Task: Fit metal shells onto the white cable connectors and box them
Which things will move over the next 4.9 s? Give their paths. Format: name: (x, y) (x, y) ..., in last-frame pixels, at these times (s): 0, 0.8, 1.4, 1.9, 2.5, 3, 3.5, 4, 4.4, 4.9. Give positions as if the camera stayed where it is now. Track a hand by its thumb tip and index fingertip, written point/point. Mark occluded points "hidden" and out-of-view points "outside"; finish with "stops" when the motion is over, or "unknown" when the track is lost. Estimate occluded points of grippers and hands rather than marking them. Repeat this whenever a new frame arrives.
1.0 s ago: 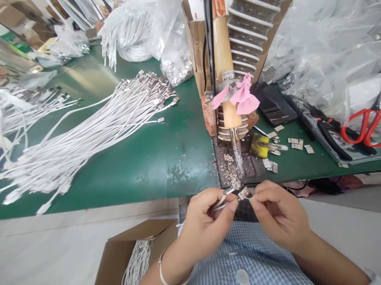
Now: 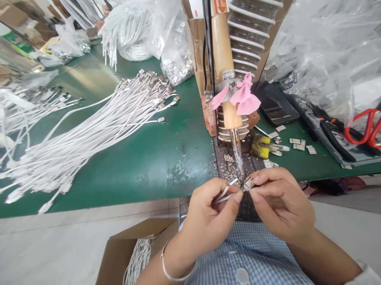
pair of white USB cables: (225, 194) (228, 200) (226, 202) (222, 192) (222, 192) (221, 192) (222, 192) (223, 195) (224, 208) (236, 233)
left hand: (239, 194)/(239, 202) (236, 199)/(239, 209) (236, 202)/(238, 210) (234, 191)/(236, 198) (234, 191)/(236, 198) (234, 192)/(235, 200) (235, 191)/(237, 200) (233, 194)/(235, 202) (234, 209)/(235, 218) (245, 239)/(243, 250)
right hand: (255, 193)/(253, 196) (255, 200)/(251, 205) (258, 203)/(262, 211) (251, 192)/(250, 197) (250, 191)/(251, 197) (251, 193)/(251, 198) (250, 191)/(249, 196) (251, 196)/(250, 202) (257, 214)/(256, 222) (252, 223)/(249, 226)

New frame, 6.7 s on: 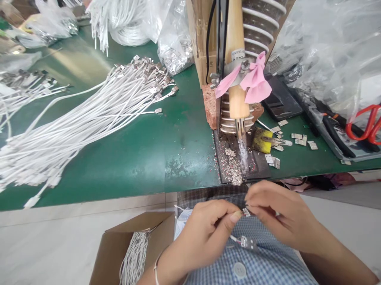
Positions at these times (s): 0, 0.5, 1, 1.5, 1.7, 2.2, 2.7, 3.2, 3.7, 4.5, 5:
pair of white USB cables: (236, 217) (241, 224) (239, 220) (236, 217) (236, 216) (227, 212) (229, 196) (226, 189) (227, 189) (225, 193) (224, 194)
left hand: (237, 214)/(240, 229) (240, 219)/(239, 235) (237, 218)/(242, 227) (236, 215)/(241, 228) (235, 214)/(242, 222) (238, 209)/(242, 218) (237, 192)/(242, 204) (237, 184)/(240, 194) (238, 184)/(243, 195) (238, 189)/(238, 197) (238, 189)/(237, 198)
right hand: (253, 209)/(249, 215) (258, 220)/(247, 226) (258, 212)/(250, 209) (252, 212)/(246, 218) (253, 214)/(244, 219) (256, 208)/(244, 211) (257, 194)/(257, 198) (257, 190)/(256, 191) (258, 190)/(255, 191) (256, 194)/(254, 198) (256, 194)/(255, 197)

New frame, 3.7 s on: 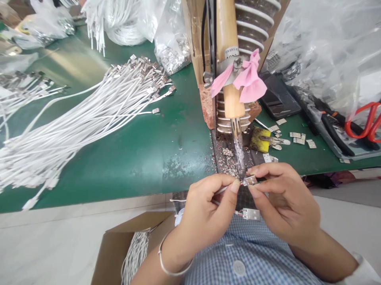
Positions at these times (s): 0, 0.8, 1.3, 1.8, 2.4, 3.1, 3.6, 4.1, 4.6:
pair of white USB cables: (224, 189) (222, 194) (222, 195) (221, 196) (222, 198) (222, 199) (227, 208) (230, 212) (230, 212)
left hand: (236, 185)/(240, 195) (236, 189)/(235, 197) (235, 190)/(235, 199) (235, 191)/(234, 200) (234, 194)/(234, 202) (235, 195)/(235, 204) (241, 206)/(241, 213) (240, 210)/(242, 216) (240, 210)/(242, 216)
right hand: (255, 190)/(252, 192) (253, 194)/(251, 199) (253, 194)/(252, 198) (253, 195)/(253, 198) (255, 197)/(255, 199) (254, 197)/(254, 200) (255, 200)/(255, 206) stops

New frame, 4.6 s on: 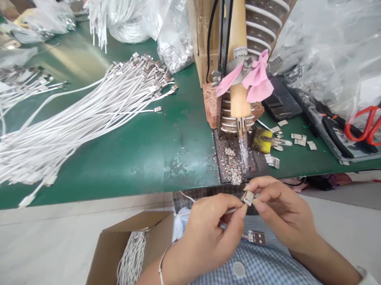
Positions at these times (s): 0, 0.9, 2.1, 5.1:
pair of white USB cables: (232, 211) (229, 218) (229, 222) hidden
left hand: (243, 209)/(245, 214) (245, 219)/(245, 221) (242, 221)/(245, 229) outside
right hand: (256, 202)/(258, 206) (258, 211)/(260, 217) (262, 222)/(262, 228) unknown

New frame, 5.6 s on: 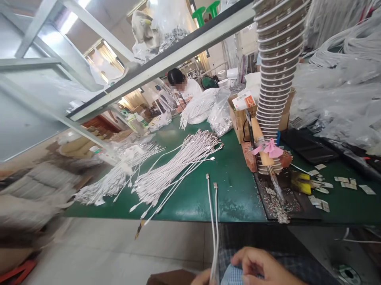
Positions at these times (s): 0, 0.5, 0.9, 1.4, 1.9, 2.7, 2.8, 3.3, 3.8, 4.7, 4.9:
pair of white USB cables: hidden (234, 252) (245, 244) (259, 246) (272, 256) (266, 242) (266, 242) (274, 251) (268, 241) (267, 228) (268, 222)
right hand: (241, 280)/(245, 277) outside outside (285, 253)/(288, 268) (294, 252)/(303, 270) (302, 255)/(293, 250) (302, 254)/(295, 250) (299, 250)/(296, 249) (299, 253)/(297, 255) (309, 238)/(299, 234) (307, 235)/(306, 233)

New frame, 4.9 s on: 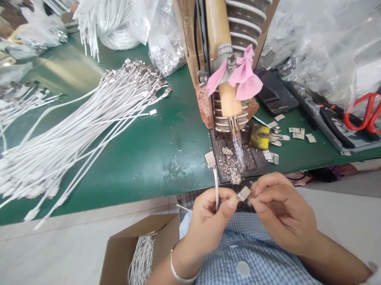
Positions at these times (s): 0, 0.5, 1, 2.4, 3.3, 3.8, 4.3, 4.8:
pair of white USB cables: (217, 198) (217, 191) (217, 186) (218, 186) (218, 187) (218, 188) stops
left hand: (235, 200)/(236, 207) (234, 191)/(235, 195) (238, 180)/(238, 188) (238, 181)/(239, 188) (239, 183)/(239, 191) (239, 184)/(242, 191) (240, 185)/(244, 192) (238, 188)/(242, 195)
right hand: (256, 203)/(257, 207) (255, 196)/(254, 201) (255, 190)/(254, 194) (255, 189)/(255, 194) (253, 189)/(253, 194) (252, 188)/(250, 193) (251, 188)/(255, 200) (250, 192)/(253, 203)

